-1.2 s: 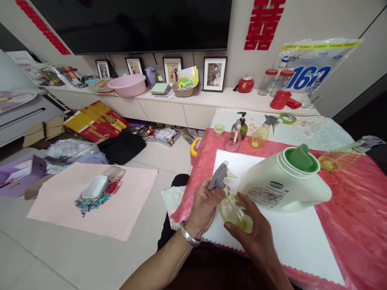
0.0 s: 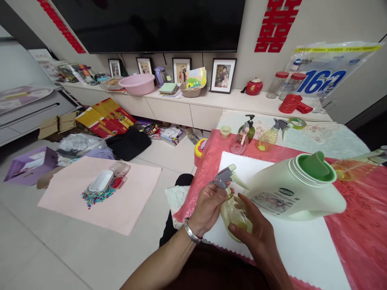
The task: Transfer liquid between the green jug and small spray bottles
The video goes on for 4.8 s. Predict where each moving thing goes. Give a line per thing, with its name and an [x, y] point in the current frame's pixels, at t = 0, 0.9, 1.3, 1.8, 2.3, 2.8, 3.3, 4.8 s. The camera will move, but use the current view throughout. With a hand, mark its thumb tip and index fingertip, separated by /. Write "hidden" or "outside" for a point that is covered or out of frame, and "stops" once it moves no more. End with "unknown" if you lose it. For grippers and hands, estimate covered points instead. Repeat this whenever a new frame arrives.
smooth yellow spray bottle with grey trigger head: [234, 211] [234, 216] [235, 219] [235, 225] [236, 219] [233, 216] [234, 218] [230, 215]
left hand: [228, 191]/[229, 184] [226, 192]/[232, 186] [227, 195]/[232, 189] [225, 195]/[230, 188] [226, 195]/[231, 186] [225, 193]/[229, 190] [230, 196]/[228, 184] [217, 186]/[226, 184]
right hand: [231, 223]/[240, 196] [238, 226]/[234, 198] [245, 230]/[231, 200] [247, 235]/[227, 209] [246, 229]/[232, 200] [240, 226]/[232, 197] stops

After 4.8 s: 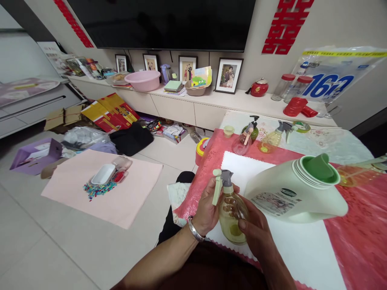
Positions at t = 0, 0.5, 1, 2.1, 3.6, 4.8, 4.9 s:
smooth yellow spray bottle with grey trigger head: [232, 213] [232, 213] [232, 214] [233, 224] [237, 211] stops
left hand: [221, 183]/[229, 183] [228, 187]/[228, 183] [230, 193]/[229, 184] [231, 194]/[238, 191] [225, 180]/[232, 176] [232, 181]/[237, 178] [231, 180]/[238, 178]
right hand: [240, 221]/[233, 194] [240, 220]/[234, 193] [240, 222]/[232, 193] [246, 235]/[228, 200] [245, 217]/[239, 192] [247, 220]/[239, 192] [248, 219]/[240, 192]

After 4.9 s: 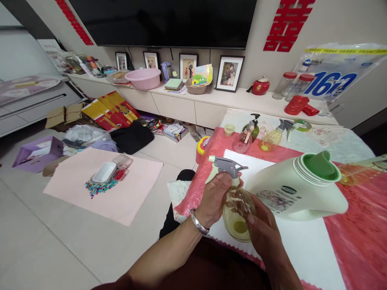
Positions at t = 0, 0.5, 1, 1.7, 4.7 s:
smooth yellow spray bottle with grey trigger head: [238, 208] [238, 210] [235, 201] [232, 199] outside
left hand: [231, 177]/[237, 175] [230, 176]/[239, 179] [226, 175]/[230, 176] [225, 172]/[228, 174] [228, 183]/[233, 174]
right hand: [247, 215]/[240, 189] [249, 213]/[234, 194] [251, 196]/[238, 187] [253, 197]/[233, 189] [345, 174]/[352, 170]

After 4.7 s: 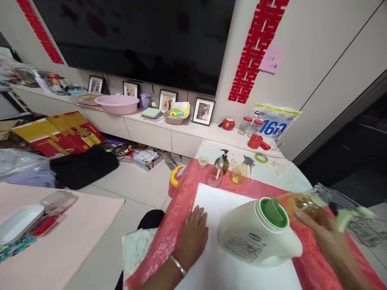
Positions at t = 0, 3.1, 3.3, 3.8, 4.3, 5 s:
smooth yellow spray bottle with grey trigger head: [317, 214] [256, 185] stops
ribbed yellow spray bottle: [290, 205] outside outside outside outside outside
grey and green spray head with dip tube: [319, 193] outside outside [247, 276] [240, 283] [241, 288]
left hand: [202, 227]/[207, 214] [211, 243]/[218, 238] outside/[256, 286] outside/[247, 281] outside/[247, 285] outside/[247, 280]
right hand: [296, 210]/[300, 203] outside outside outside outside/[224, 289] outside/[239, 275]

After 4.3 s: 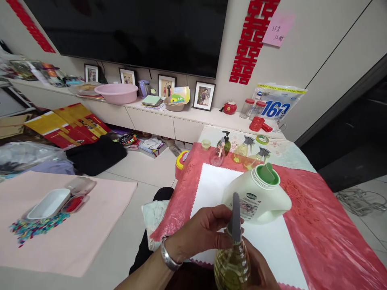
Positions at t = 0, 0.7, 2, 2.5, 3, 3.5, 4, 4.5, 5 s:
ribbed yellow spray bottle: [232, 267] [239, 257] [338, 239] [326, 192] [319, 184] [312, 181] [311, 180] [310, 176] [310, 176]
grey and green spray head with dip tube: [236, 217] [236, 218] [208, 195] stops
left hand: [241, 247]/[242, 223] [251, 242]/[242, 218] [210, 199]/[211, 194] [210, 201]/[210, 199] stops
right hand: [244, 289]/[226, 233] [244, 272]/[237, 224] [325, 251]/[342, 215] [324, 202]/[328, 170] [325, 196]/[319, 165] [324, 193]/[314, 164] [324, 191]/[314, 161] [323, 187]/[312, 159] [326, 187]/[313, 158]

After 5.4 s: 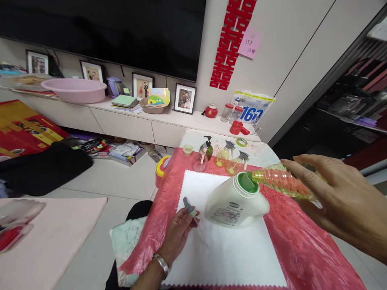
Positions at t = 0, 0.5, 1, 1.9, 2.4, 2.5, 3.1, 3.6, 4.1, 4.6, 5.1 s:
ribbed yellow spray bottle: [284, 182] [285, 181] [286, 179] [285, 177] [285, 176] [285, 176] [283, 173] [281, 171] [280, 169] [279, 169] [286, 183]
right hand: [300, 193]/[287, 165] [302, 192]/[285, 164] [301, 190]/[285, 163] [302, 185]/[285, 162] [303, 184]/[284, 162] [303, 183]/[285, 162] [302, 181]/[282, 163] [301, 179]/[279, 162] [304, 177]/[275, 162] [306, 177]/[275, 164] [300, 195]/[288, 166]

